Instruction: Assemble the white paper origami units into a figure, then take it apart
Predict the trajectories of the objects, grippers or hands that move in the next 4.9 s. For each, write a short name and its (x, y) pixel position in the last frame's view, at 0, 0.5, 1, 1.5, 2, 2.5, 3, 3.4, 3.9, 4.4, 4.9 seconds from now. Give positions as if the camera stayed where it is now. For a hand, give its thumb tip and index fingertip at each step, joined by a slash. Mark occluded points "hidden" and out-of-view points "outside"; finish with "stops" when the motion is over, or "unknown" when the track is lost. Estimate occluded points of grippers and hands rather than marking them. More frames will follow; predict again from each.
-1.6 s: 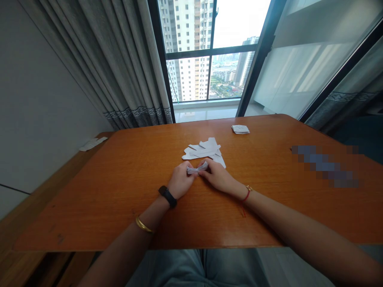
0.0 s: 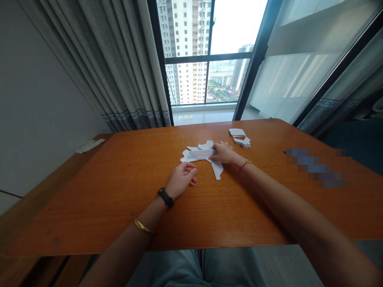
bunch of long white origami units: (202, 154) (172, 156) (185, 159) (187, 161) (176, 158) (189, 160) (198, 164) (198, 173) (196, 171) (199, 173) (252, 155)
long white origami unit: (217, 167) (216, 166) (212, 141) hidden hidden hidden hidden hidden hidden hidden hidden
long white origami unit: hidden (198, 151) (198, 151) (198, 151) (206, 145) (217, 150) hidden hidden hidden hidden hidden
left hand: (198, 169)/(195, 168) (180, 156)/(181, 157) (190, 161)/(191, 160) (189, 164)/(191, 162) (179, 162)/(181, 159) (190, 164)/(191, 162) (207, 177)/(201, 168) (195, 174)/(199, 172) (193, 175)/(195, 174) (196, 173)/(198, 173) (197, 169)/(193, 159)
right hand: (209, 158)/(212, 152) (206, 159)/(217, 160) (219, 147)/(213, 146) (203, 155)/(196, 154) (215, 148)/(210, 144) (219, 149)/(218, 149) (202, 169)/(204, 169) (203, 176)/(205, 173) (203, 173)/(206, 172) (200, 171)/(200, 172) (251, 150)/(253, 153)

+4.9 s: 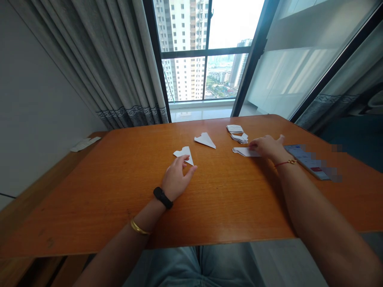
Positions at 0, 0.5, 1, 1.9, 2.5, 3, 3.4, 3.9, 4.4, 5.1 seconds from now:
triangular white origami units: (205, 140) (204, 140) (194, 152) (189, 157) (188, 168) (191, 162) (168, 158) (188, 164) (197, 161) (196, 160)
triangular white origami unit: (185, 154) (185, 154) (185, 154) hidden hidden hidden (186, 155) (188, 163) hidden hidden
left hand: (195, 167)/(191, 157) (189, 161)/(186, 160) (198, 165)/(199, 161) (192, 160)/(197, 158) (171, 153)/(179, 149) (179, 153)/(194, 150) (169, 157)/(169, 149) (190, 160)/(189, 150) (202, 168)/(198, 154) (196, 174)/(197, 177)
right hand: (249, 146)/(251, 149) (214, 140)/(217, 140) (199, 160)/(203, 169) (199, 166)/(198, 160) (202, 171)/(199, 164) (197, 170)/(201, 168) (190, 155)/(197, 155) (197, 164)/(201, 168) (196, 167)/(197, 164) (196, 169)/(198, 170)

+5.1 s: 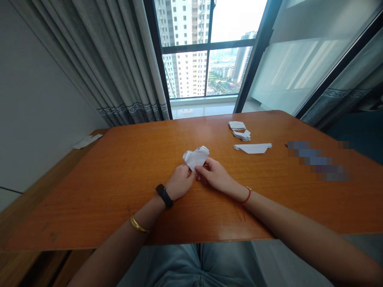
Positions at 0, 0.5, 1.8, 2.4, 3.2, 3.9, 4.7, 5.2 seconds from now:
triangular white origami units: (196, 158) (203, 162) (270, 169) stops
left hand: (196, 171)/(197, 174) (193, 167)/(194, 172) (193, 162)/(194, 162) (201, 177)/(197, 184) (202, 178)/(199, 181) (201, 181)/(196, 184) stops
right hand: (196, 167)/(198, 167) (204, 159)/(206, 156) (276, 161)/(289, 159) (202, 180)/(204, 183) (203, 180)/(204, 184) (203, 184)/(204, 187) stops

